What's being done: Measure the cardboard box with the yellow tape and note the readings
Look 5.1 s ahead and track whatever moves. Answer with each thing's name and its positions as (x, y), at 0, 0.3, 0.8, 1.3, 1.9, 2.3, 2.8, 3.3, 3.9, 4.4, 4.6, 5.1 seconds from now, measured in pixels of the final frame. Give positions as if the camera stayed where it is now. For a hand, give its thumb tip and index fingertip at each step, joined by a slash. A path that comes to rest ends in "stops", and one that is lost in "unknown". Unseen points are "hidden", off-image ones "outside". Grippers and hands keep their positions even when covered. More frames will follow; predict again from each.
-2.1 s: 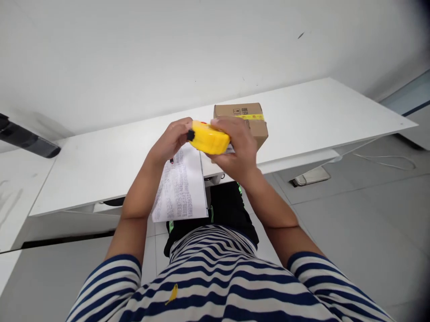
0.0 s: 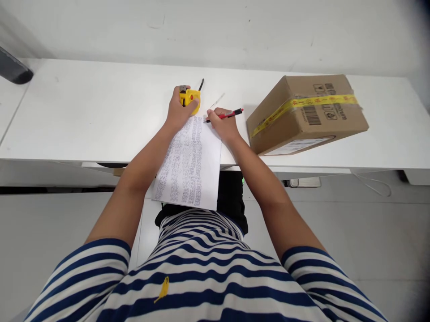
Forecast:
yellow tape measure: (191, 99) (191, 99) (191, 99) (192, 98) (191, 98) (191, 99) (185, 91) (236, 105) (413, 129) (411, 71) (412, 75) (338, 136)
red and black pen: (224, 115) (225, 116) (226, 115) (226, 115) (226, 115) (226, 115) (211, 117) (207, 117) (199, 118) stops
left hand: (196, 99)/(188, 90) (197, 99)/(189, 90) (196, 96)/(188, 90) (198, 97)/(191, 89) (197, 96)/(191, 89) (197, 98)/(190, 88) (198, 94)/(184, 79) (253, 72)/(238, 71) (364, 125)/(309, 131) (302, 89)/(274, 107) (301, 89)/(278, 108) (358, 3)/(325, 34)
right hand: (207, 108)/(210, 121) (208, 109)/(210, 121) (209, 106)/(210, 120) (209, 107)/(211, 121) (209, 106)/(212, 121) (210, 107)/(215, 121) (204, 110)/(200, 109) (218, 145)/(304, 99) outside outside/(399, 69) outside/(400, 74) (342, 145)/(360, 137)

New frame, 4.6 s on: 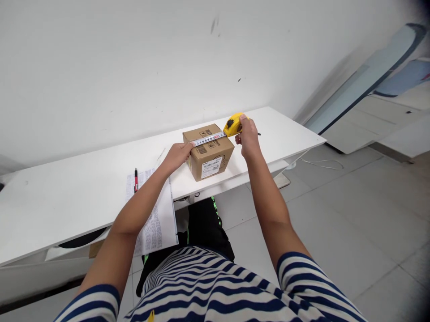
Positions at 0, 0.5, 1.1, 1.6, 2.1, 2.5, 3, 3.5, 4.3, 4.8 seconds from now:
yellow tape measure: (234, 124) (226, 159) (223, 156) (235, 166) (253, 167) (242, 173) (244, 177) (245, 149) (236, 161) (152, 159)
cardboard box with yellow tape: (208, 152) (208, 152) (208, 152) (208, 152) (196, 159) (201, 162) stops
left hand: (195, 143)/(188, 155) (196, 107)/(192, 118) (206, 124)/(200, 136) (228, 143)/(223, 152) (183, 179)/(173, 155) (193, 176)/(194, 170) (199, 167)/(184, 173) (179, 151)/(171, 156) (168, 148)/(160, 158) (126, 152)/(159, 160)
right hand: (242, 110)/(239, 121) (216, 167)/(232, 157) (215, 161)/(225, 161) (227, 175)/(241, 167) (262, 168)/(245, 165) (239, 181)/(242, 164) (233, 185)/(249, 159) (236, 154)/(251, 139) (223, 169)/(247, 146) (153, 169)/(143, 143)

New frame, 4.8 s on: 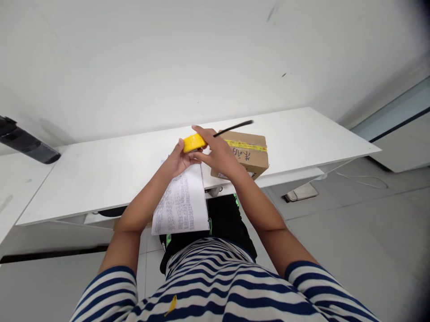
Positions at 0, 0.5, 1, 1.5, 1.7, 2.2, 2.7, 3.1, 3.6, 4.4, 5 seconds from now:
yellow tape measure: (195, 142) (156, 142) (155, 145) (174, 146) (179, 150) (180, 149) (180, 149) (180, 148) (180, 149) (180, 149) (172, 145)
red and black pen: (168, 164) (168, 164) (165, 174) (198, 155) (199, 157) (198, 157) (199, 156) (199, 156) (200, 156) (200, 156) (185, 167)
left hand: (176, 132)/(199, 145) (146, 138)/(158, 144) (146, 140)/(157, 146) (164, 140)/(174, 148) (172, 143)/(175, 150) (173, 143)/(176, 150) (174, 143)/(176, 150) (174, 142)/(176, 150) (175, 142)/(176, 149) (175, 142)/(177, 149) (165, 136)/(174, 145)
right hand: (193, 152)/(190, 125) (200, 160)/(206, 164) (175, 166)/(171, 167) (184, 153)/(186, 162) (184, 156)/(192, 163) (186, 158)/(193, 164) (185, 157)/(193, 163) (185, 156)/(193, 163) (188, 157)/(196, 162) (188, 157)/(197, 162) (188, 158)/(181, 154)

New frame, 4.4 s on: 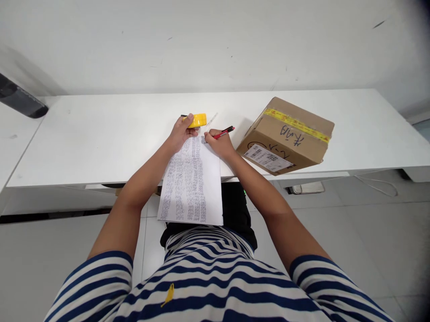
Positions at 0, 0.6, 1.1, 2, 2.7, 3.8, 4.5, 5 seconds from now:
yellow tape measure: (198, 121) (188, 114) (278, 170) (359, 132) (284, 181) (365, 175) (364, 171) (358, 155)
cardboard box with yellow tape: (287, 137) (287, 137) (287, 137) (287, 137) (287, 137) (287, 137) (267, 121) (280, 126)
red and black pen: (220, 134) (198, 144) (191, 139) stops
left hand: (193, 110)/(192, 120) (180, 99)/(190, 114) (295, 163)/(265, 160) (280, 92)/(258, 107) (343, 50)/(318, 63) (417, 128)/(355, 135) (251, 141)/(243, 101) (304, 125)/(279, 127)
right hand: (205, 133)/(215, 141) (204, 134)/(195, 127) (252, 176)/(302, 168) (345, 140)/(395, 111) (265, 185)/(326, 195) (316, 174)/(384, 177) (360, 166)/(368, 179) (327, 172)/(361, 144)

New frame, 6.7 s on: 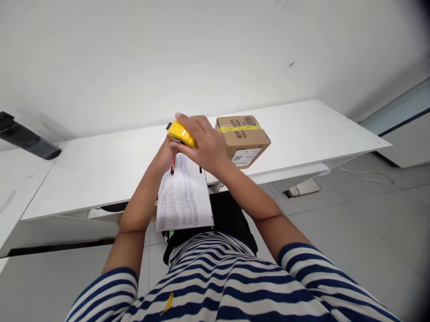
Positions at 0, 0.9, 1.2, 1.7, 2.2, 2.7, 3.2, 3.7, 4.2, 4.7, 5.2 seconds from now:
yellow tape measure: (181, 134) (165, 141) (167, 139) (179, 143) (177, 144) (178, 144) (178, 144) (177, 144) (177, 144) (178, 145) (167, 137)
red and black pen: (173, 164) (169, 168) (196, 152) (199, 147) (198, 149) (197, 149) (196, 148) (195, 147) (194, 147) (193, 149) (182, 155)
left hand: (180, 126)/(187, 134) (156, 133)/(162, 136) (158, 131)/(165, 133) (171, 133)/(178, 137) (170, 133)/(176, 137) (170, 133)/(177, 135) (170, 132)/(177, 137) (170, 132)/(176, 137) (170, 133)/(176, 137) (171, 133)/(178, 136) (155, 121)/(169, 127)
right hand: (173, 141)/(172, 118) (179, 158)/(176, 160) (187, 151)/(188, 153) (188, 149)/(194, 157) (188, 152)/(193, 158) (189, 151)/(195, 158) (190, 151)/(195, 157) (189, 150)/(195, 157) (187, 150)/(196, 157) (189, 150)/(198, 157) (187, 153)/(184, 140)

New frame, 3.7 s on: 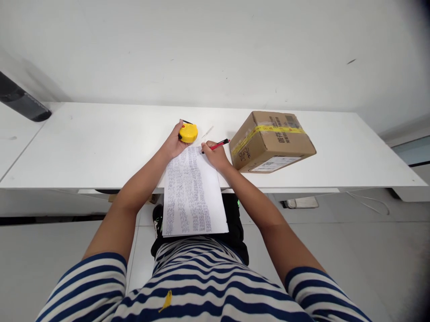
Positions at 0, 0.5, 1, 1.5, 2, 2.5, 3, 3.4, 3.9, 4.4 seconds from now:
yellow tape measure: (188, 133) (188, 133) (189, 134) (179, 123) (307, 166) (408, 107) (342, 116) (364, 114) (300, 158) (299, 150)
red and black pen: (216, 146) (215, 147) (214, 149) (199, 156) (199, 156) hidden hidden hidden hidden hidden
left hand: (183, 117)/(188, 124) (183, 118)/(188, 125) (183, 118)/(190, 124) (169, 99)/(184, 111) (307, 142)/(275, 146) (259, 114)/(248, 127) (262, 118)/(250, 128) (261, 103)/(251, 117) (280, 99)/(271, 105) (280, 106)/(270, 108)
right hand: (201, 144)/(206, 153) (199, 143)/(207, 153) (200, 144)/(209, 154) (197, 146)/(197, 130) (260, 182)/(328, 158) (397, 115)/(405, 92) (347, 117)/(338, 104) (366, 123)/(367, 104) (314, 154)/(327, 145) (315, 142)/(320, 135)

